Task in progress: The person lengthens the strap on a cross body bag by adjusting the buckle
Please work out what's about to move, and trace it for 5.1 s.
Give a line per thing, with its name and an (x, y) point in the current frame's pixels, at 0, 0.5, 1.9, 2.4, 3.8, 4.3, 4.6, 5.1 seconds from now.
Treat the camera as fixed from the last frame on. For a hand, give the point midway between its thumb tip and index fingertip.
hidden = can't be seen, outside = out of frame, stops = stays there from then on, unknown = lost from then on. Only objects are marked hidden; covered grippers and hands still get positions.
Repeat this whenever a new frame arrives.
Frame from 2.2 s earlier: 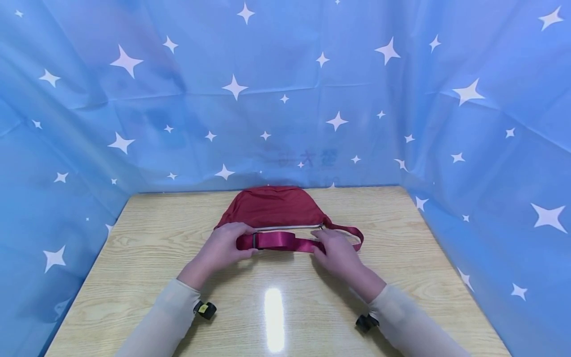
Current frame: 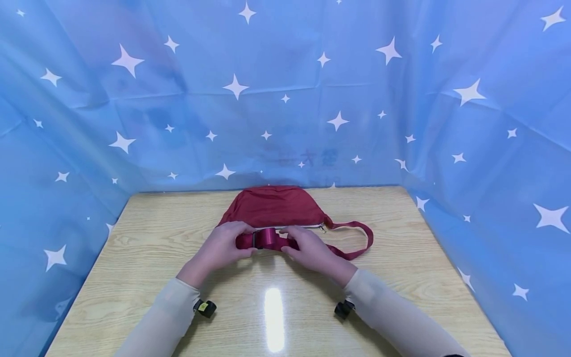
right hand: (288, 240) (287, 240) (311, 239) (296, 239) (293, 238) (298, 238) stops

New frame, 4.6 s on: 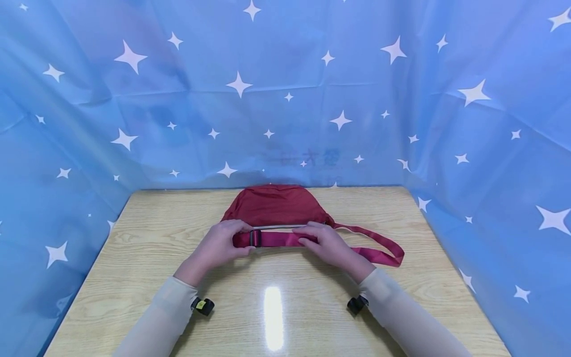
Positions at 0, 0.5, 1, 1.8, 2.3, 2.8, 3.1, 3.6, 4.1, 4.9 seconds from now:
right hand: (302, 237) (304, 237) (287, 238) (273, 239) stops

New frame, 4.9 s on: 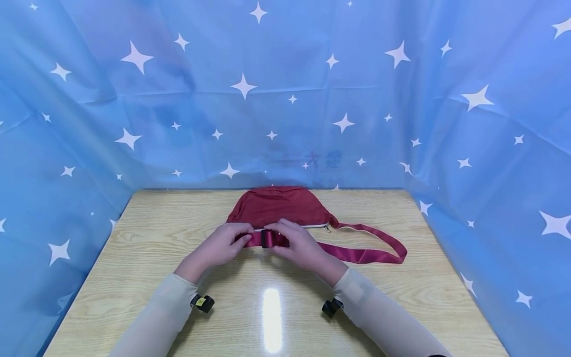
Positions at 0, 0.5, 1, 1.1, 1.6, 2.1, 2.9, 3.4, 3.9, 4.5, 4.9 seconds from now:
left hand: (259, 240) (263, 232) (258, 234) (255, 238) (249, 242) (257, 241) (255, 240) (245, 245) (257, 243) (265, 244) (255, 244)

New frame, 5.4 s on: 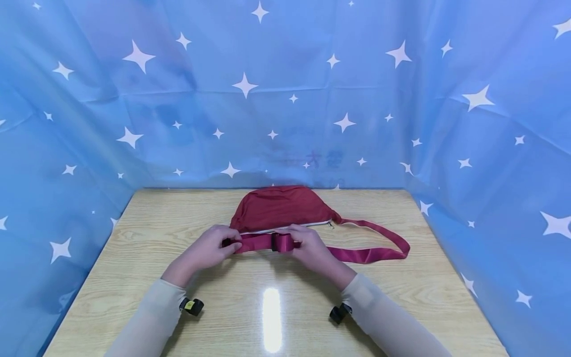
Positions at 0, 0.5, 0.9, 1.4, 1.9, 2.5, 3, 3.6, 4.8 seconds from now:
left hand: (247, 247) (257, 246) (265, 247) (274, 246) (273, 247) (274, 246) (270, 246) (267, 247) (266, 249)

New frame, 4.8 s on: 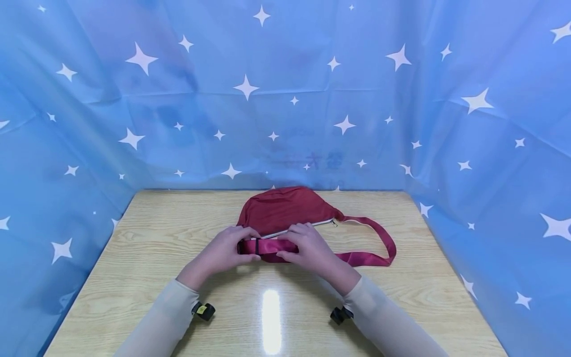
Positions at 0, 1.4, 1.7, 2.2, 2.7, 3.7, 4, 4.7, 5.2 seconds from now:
right hand: (283, 248) (306, 258) (307, 258) (314, 253) (332, 252) (288, 253) (287, 253) (319, 247) (302, 246)

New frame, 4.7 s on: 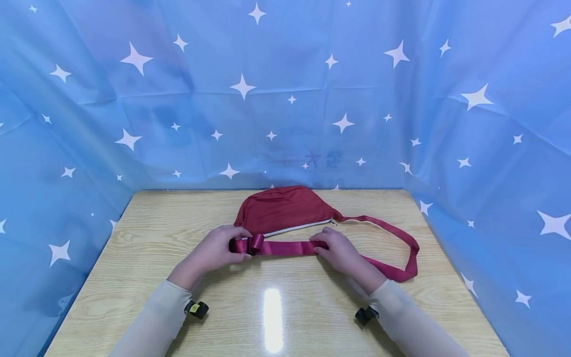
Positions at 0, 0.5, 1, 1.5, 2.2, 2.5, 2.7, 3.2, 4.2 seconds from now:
right hand: (318, 246) (301, 245) (275, 250) (285, 243) (302, 243) (289, 246) (271, 246) stops

